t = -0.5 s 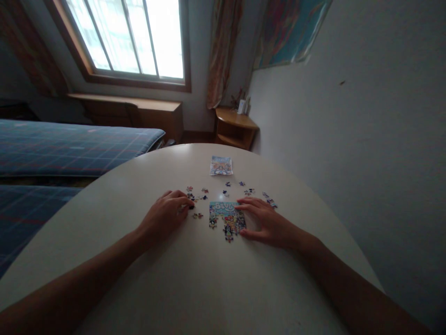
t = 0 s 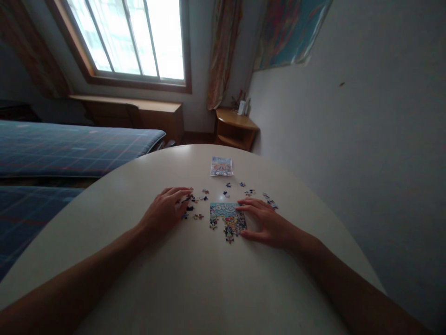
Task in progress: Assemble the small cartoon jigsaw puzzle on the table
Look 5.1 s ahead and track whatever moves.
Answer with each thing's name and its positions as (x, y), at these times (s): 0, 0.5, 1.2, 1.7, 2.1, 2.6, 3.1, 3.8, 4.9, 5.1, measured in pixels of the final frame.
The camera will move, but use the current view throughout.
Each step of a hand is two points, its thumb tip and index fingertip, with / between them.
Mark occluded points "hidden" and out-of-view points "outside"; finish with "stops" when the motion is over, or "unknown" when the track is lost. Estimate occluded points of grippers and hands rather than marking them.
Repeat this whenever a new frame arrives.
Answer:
pink and orange jigsaw piece: (190, 190) (191, 191) (186, 191) (184, 192) (179, 194) (183, 193) (213, 218) (221, 226) (221, 231) (220, 232)
left hand: (188, 200)/(193, 193) (188, 199)/(194, 194) (177, 194)/(180, 182) (183, 195)/(186, 191) (181, 196)/(180, 194) (184, 195)/(186, 190) (215, 218)/(213, 218) (222, 228)/(217, 231) (215, 234)/(219, 233) (216, 235)/(219, 234)

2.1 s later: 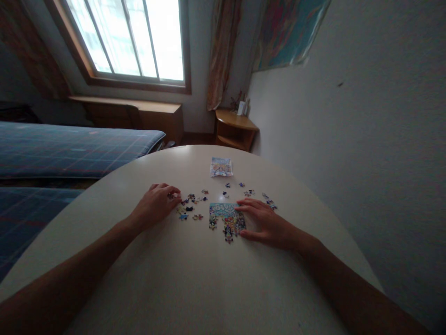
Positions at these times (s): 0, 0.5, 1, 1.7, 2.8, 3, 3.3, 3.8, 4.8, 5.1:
pink and orange jigsaw piece: (179, 195) (183, 194) (213, 218) (220, 226) (221, 232) stops
left hand: (181, 197)/(180, 195) (184, 195)/(186, 191) (215, 219)/(212, 219) (222, 228)/(217, 231) (215, 234)/(218, 233) (216, 235)/(218, 234) (216, 233)/(218, 234) (219, 234)/(221, 235) (207, 228)/(212, 230) (207, 228)/(212, 230)

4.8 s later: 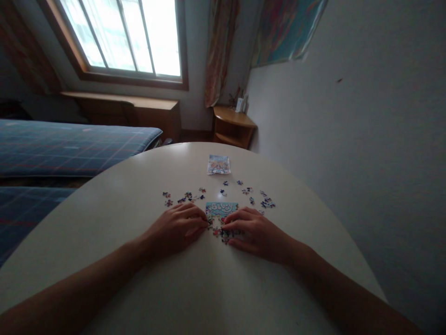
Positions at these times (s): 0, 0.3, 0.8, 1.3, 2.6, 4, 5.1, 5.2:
dark pink patterned jigsaw piece: (202, 190) (202, 190) (202, 190) (202, 190) (204, 190) (209, 228) stops
left hand: (204, 227)/(209, 229) (205, 227)/(210, 229) (186, 201)/(189, 196) (189, 203)/(193, 195) (200, 190)/(203, 190) (201, 229)/(209, 233) (210, 233)/(217, 234) (210, 234)/(215, 236)
right hand: (230, 244)/(221, 232) (230, 243)/(220, 233) (234, 227)/(226, 221) (237, 223)/(228, 216) stops

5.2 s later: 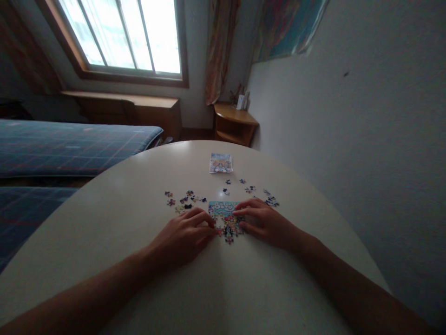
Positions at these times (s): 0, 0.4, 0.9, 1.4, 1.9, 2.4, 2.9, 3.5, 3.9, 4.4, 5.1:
left hand: (213, 233)/(218, 236) (214, 253)/(219, 237) (216, 246)/(218, 238) (212, 239)/(221, 235) (212, 240)/(228, 229) stops
right hand: (240, 224)/(232, 215) (241, 224)/(232, 215) (240, 225)/(231, 216) (265, 197)/(261, 189) (274, 195)/(271, 195) (276, 195)/(276, 197) (267, 210)/(264, 208) (277, 197)/(275, 198) (275, 200)/(276, 201) (280, 198)/(278, 199) (265, 194)/(265, 192)

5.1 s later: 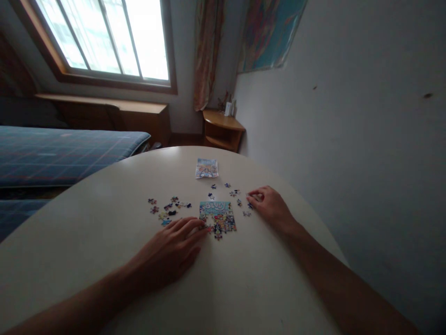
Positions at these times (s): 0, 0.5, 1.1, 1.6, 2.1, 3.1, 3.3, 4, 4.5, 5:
left hand: (196, 245)/(213, 231) (182, 226)/(184, 225) (148, 202)/(150, 202) (150, 201)/(154, 201) (152, 202)/(152, 201) (158, 212)/(159, 212) (160, 210)/(163, 213) (163, 213)/(166, 213) (162, 215)/(168, 210) (161, 218)/(162, 217)

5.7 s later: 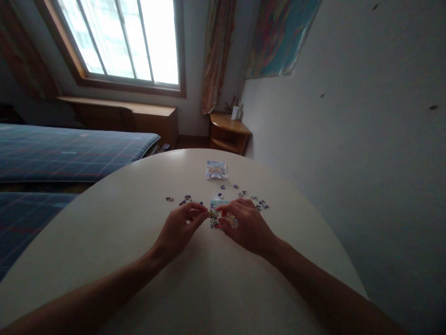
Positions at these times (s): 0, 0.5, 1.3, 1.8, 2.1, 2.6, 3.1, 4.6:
yellow-green jigsaw piece: (213, 213) (219, 210) (219, 212) (223, 212) (222, 216) (222, 220) (224, 220) (220, 222)
left hand: (210, 213)/(208, 213) (218, 210)/(215, 212) (214, 213)/(219, 206) (214, 231)/(220, 224) (212, 233)/(220, 226) (213, 233)/(224, 219) (217, 238)/(228, 226) (194, 219)/(195, 218)
right hand: (221, 218)/(216, 211) (220, 216)/(218, 206) (223, 218)/(216, 209) (226, 215)/(224, 207) (224, 221)/(221, 213) (226, 224)/(221, 216) (232, 223)/(224, 218) (232, 230)/(220, 220)

